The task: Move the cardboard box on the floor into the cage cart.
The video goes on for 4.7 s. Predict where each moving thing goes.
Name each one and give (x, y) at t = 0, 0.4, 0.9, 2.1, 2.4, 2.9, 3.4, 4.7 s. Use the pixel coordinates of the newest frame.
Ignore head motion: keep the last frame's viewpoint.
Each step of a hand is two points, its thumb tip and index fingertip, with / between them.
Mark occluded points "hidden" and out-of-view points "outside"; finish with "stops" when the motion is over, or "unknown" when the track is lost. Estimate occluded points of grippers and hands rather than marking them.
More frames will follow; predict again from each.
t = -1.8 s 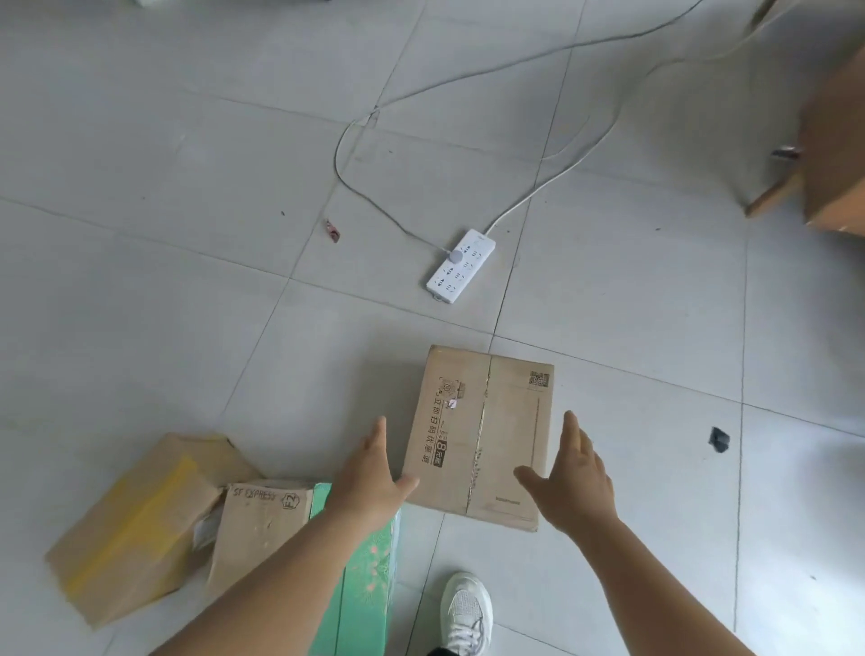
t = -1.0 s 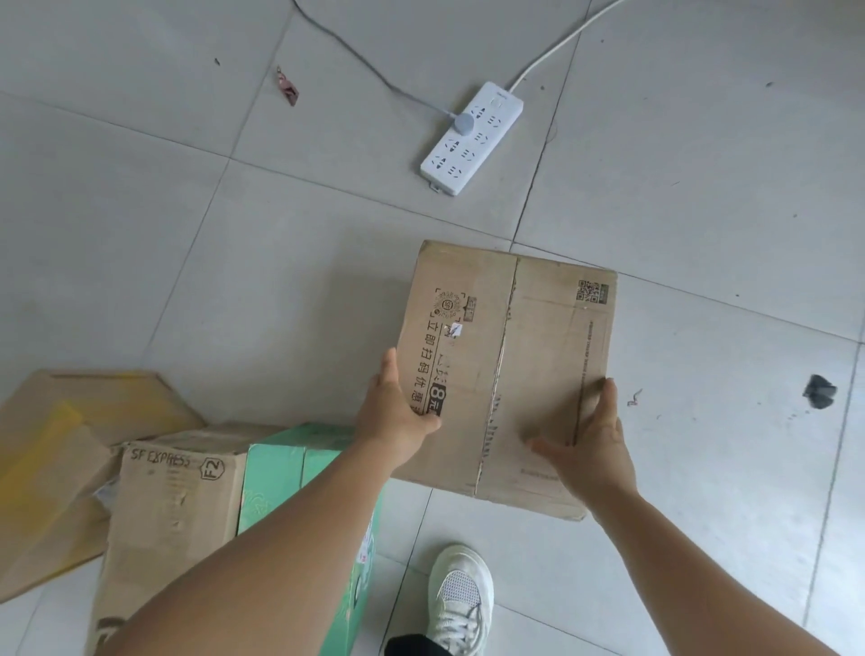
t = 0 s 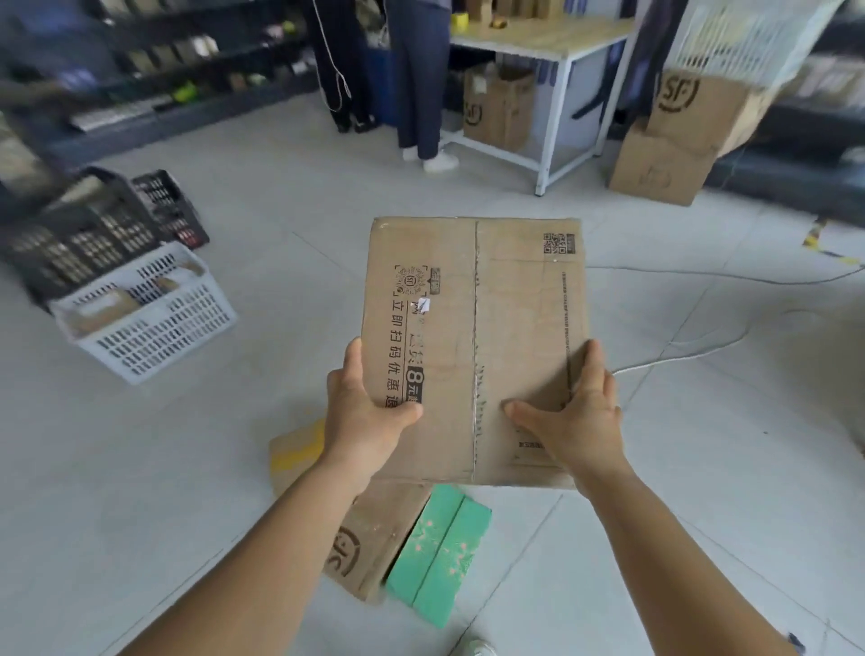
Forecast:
brown cardboard box with QR code: (476, 350) (39, 261) hidden hidden hidden hidden hidden hidden
left hand: (420, 402)/(361, 332) (16, 398)/outside unknown
right hand: (507, 401)/(591, 336) (211, 323)/(320, 176) unknown

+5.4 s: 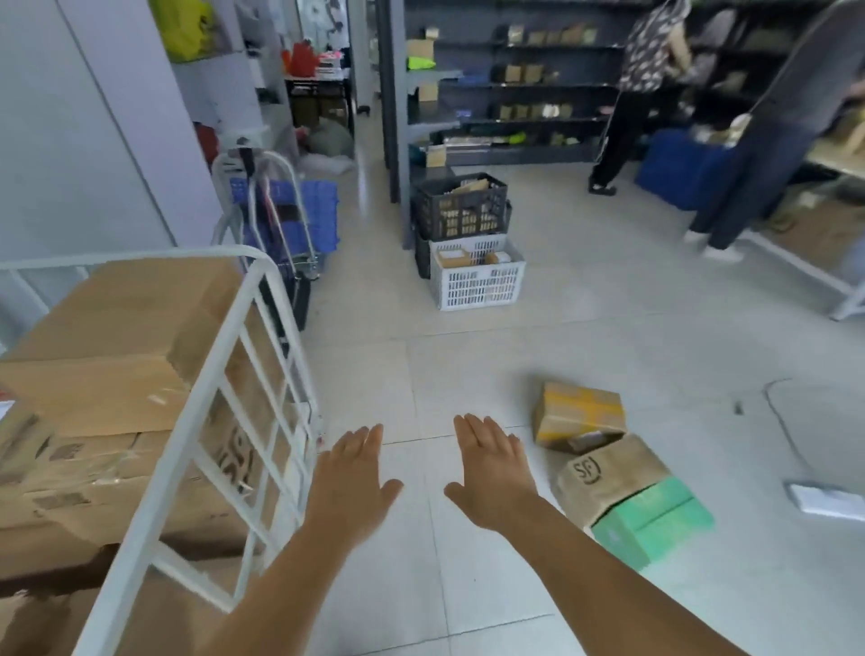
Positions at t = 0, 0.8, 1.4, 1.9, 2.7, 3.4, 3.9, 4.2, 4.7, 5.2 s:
SF Express cardboard box: (608, 480) (608, 480) (608, 480) (608, 480) (613, 477) (588, 414) (537, 343) (485, 324) (255, 384) outside
left hand: (402, 464)/(375, 409) (592, 426)/(585, 391) (646, 400)/(630, 376) (614, 443)/(586, 430) (593, 478)/(575, 471) (564, 395)/(549, 396) (508, 326)/(488, 335) (453, 318)/(424, 332) (91, 499)/(2, 556) unknown
right hand: (447, 473)/(461, 404) (646, 463)/(690, 437) (704, 432)/(738, 425) (656, 444)/(681, 436) (627, 463)/(651, 447) (613, 394)/(638, 398) (584, 304)/(588, 336) (547, 283)/(544, 305) (366, 289)/(371, 304) outside

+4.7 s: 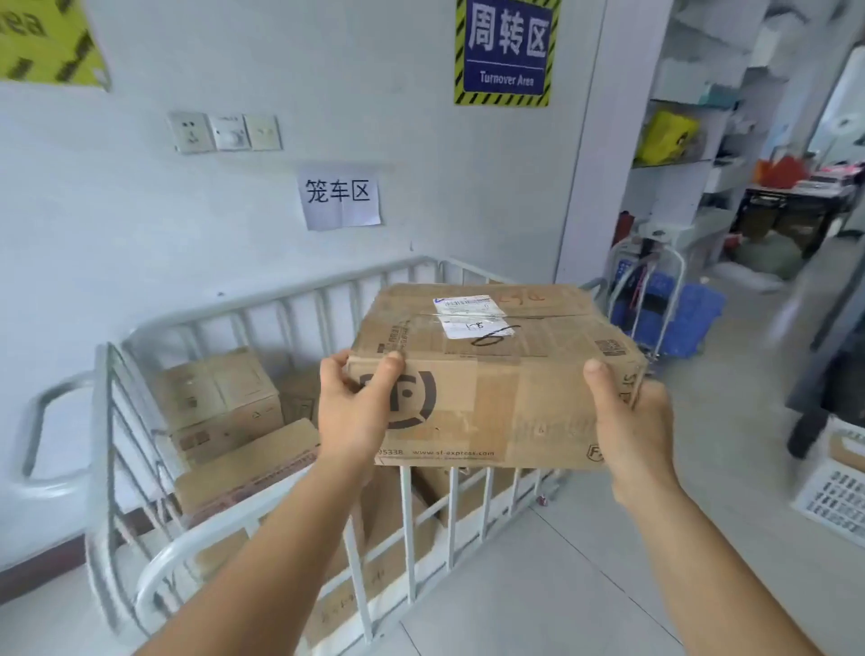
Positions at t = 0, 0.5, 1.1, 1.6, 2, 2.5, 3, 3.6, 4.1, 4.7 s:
SF Express cardboard box: (496, 376) (262, 377) (255, 430) (259, 443) (266, 456) stops
left hand: (398, 354)/(369, 355) (154, 371)/(141, 393) (189, 467)/(162, 465) (198, 489)/(180, 484) (245, 460)/(211, 435) (370, 506)/(357, 451) (620, 655)/(605, 568) outside outside outside
right hand: (594, 356)/(607, 378) (348, 321)/(363, 336) (317, 402)/(320, 406) (321, 425)/(327, 428) (306, 423)/(324, 391) (426, 494)/(445, 440) outside/(733, 647) outside outside outside

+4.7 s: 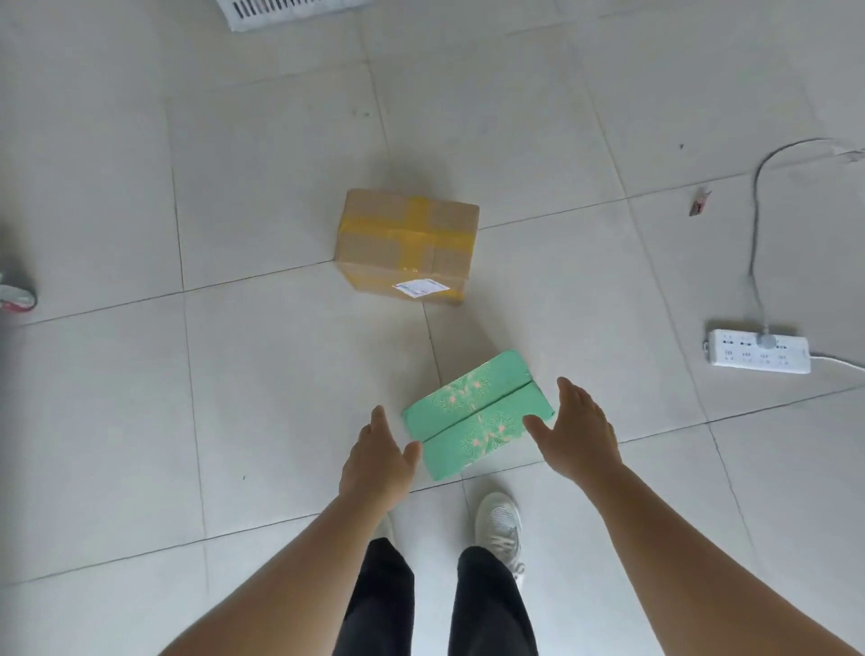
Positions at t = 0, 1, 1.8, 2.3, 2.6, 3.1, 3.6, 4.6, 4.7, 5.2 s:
green patterned box: (477, 414) (459, 402) outside hidden hidden hidden hidden hidden hidden hidden
left hand: (415, 433)/(374, 397) (412, 419)/(386, 408) outside unknown
right hand: (526, 411)/(564, 374) (496, 393)/(521, 369) outside unknown

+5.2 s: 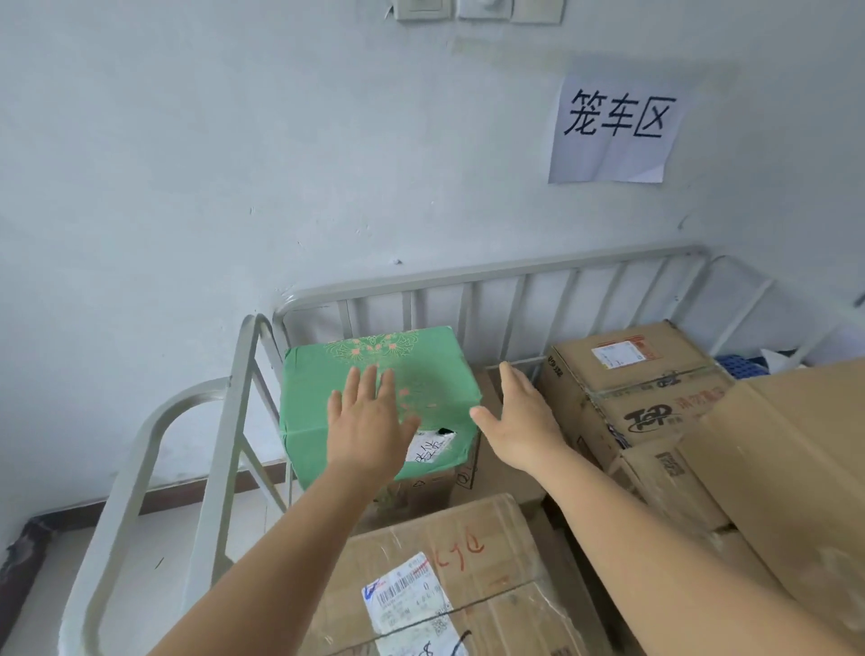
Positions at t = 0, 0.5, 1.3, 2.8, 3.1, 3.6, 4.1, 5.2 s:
left hand: (415, 403)/(384, 357) (718, 581)/(705, 490) unknown
right hand: (473, 401)/(506, 355) (797, 618)/(845, 543) unknown

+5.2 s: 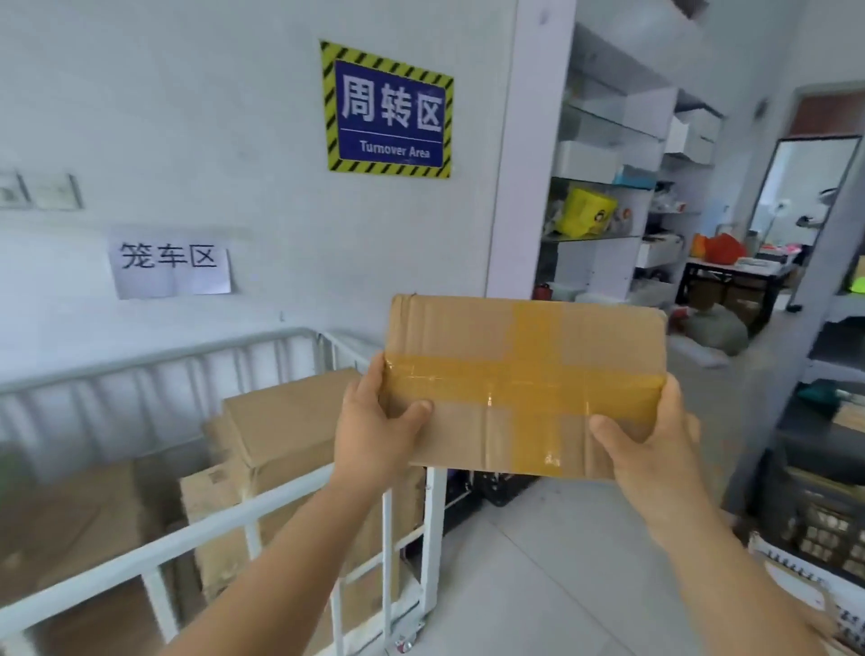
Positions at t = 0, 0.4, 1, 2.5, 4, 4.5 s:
cardboard box with yellow tape: (524, 387) (236, 334) (24, 350) (68, 443) (46, 461) (32, 440)
left hand: (428, 398)/(399, 349) (128, 361)/(77, 315) outside (59, 476)/outside (47, 506)/(34, 484) (99, 443)/(76, 426)
right hand: (592, 410)/(665, 365) (302, 340)/(365, 298) (115, 341)/(174, 298) (104, 418)/(126, 394) (78, 477)/(95, 447) (105, 429)/(124, 408)

